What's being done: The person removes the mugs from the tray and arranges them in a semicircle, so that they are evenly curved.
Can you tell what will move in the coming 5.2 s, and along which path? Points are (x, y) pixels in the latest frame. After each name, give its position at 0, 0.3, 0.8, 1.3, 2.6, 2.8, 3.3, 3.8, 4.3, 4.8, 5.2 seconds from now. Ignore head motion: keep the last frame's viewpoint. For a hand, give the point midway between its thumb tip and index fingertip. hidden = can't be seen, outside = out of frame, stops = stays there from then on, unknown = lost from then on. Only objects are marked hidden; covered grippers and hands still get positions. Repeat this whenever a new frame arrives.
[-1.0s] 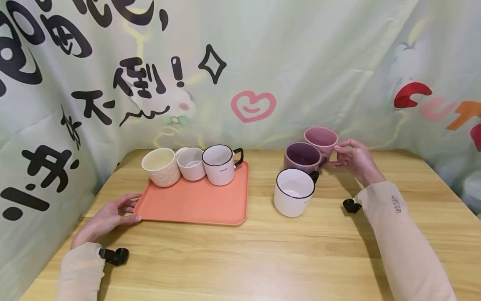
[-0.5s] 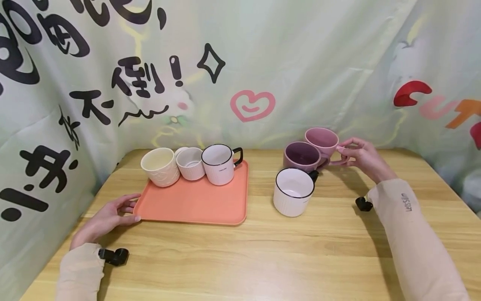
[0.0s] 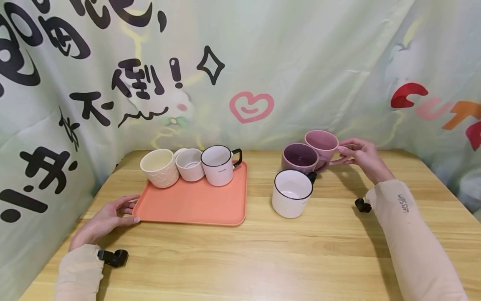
right hand: (342, 147) (342, 146) (343, 146) (340, 147) (338, 121) (329, 117) (302, 115) (276, 119) (253, 124) (244, 132) (240, 141)

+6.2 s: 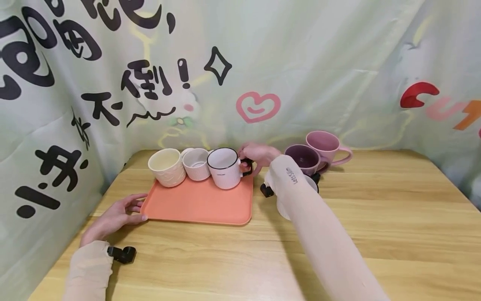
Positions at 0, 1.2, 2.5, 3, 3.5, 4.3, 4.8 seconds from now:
smooth white mug with black rim and lettering: (225, 169) (227, 158) (252, 140) (268, 134) (282, 130) (306, 130) (325, 127)
right hand: (244, 160) (247, 147) (276, 135) (292, 131) (306, 128) (332, 130) (350, 126)

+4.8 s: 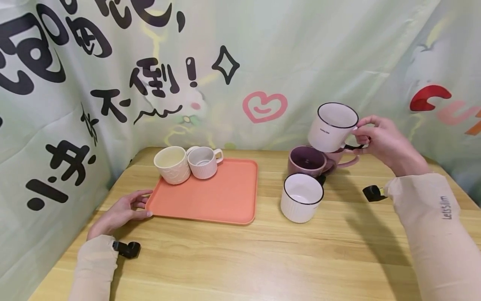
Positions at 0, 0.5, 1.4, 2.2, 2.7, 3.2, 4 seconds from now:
smooth white mug with black rim and lettering: (332, 128) (350, 126) (379, 131) (372, 147) (366, 151) (359, 154) (362, 152)
right hand: (358, 128) (377, 126) (402, 133) (390, 151) unknown

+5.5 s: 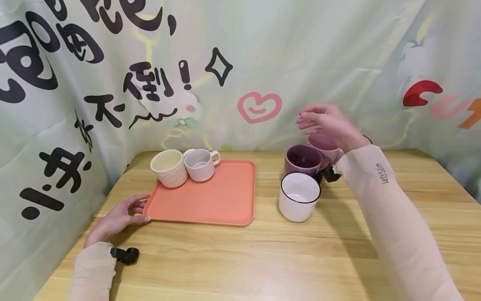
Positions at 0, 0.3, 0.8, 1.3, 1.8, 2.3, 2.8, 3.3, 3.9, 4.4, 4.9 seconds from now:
right hand: (304, 114) (292, 115) (273, 119) (255, 124) (240, 134) (234, 143) (225, 149) (222, 151) (221, 152) (218, 162) (221, 161)

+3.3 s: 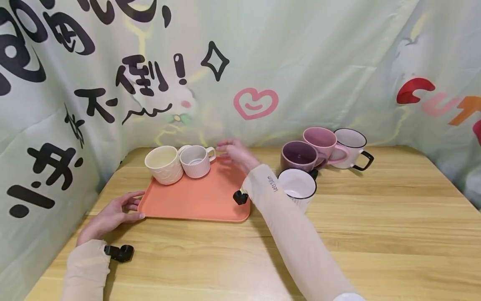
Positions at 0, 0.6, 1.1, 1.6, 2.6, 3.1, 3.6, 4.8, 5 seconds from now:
small off-white ribbed mug: (195, 161) (195, 161) (198, 164) (201, 162) (203, 148) (211, 138) (225, 131) (266, 124) (275, 124)
right hand: (218, 148) (217, 149) (214, 159) (217, 158) (223, 144) (232, 133) (248, 126) (291, 122) (299, 123)

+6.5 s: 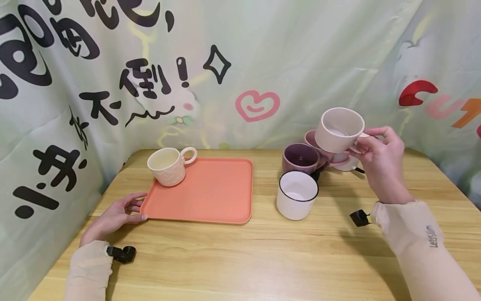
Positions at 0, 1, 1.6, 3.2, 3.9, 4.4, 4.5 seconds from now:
small off-white ribbed mug: (339, 130) (392, 139) (406, 141) hidden (380, 162) stops
right hand: (367, 135) (423, 144) (431, 149) unknown

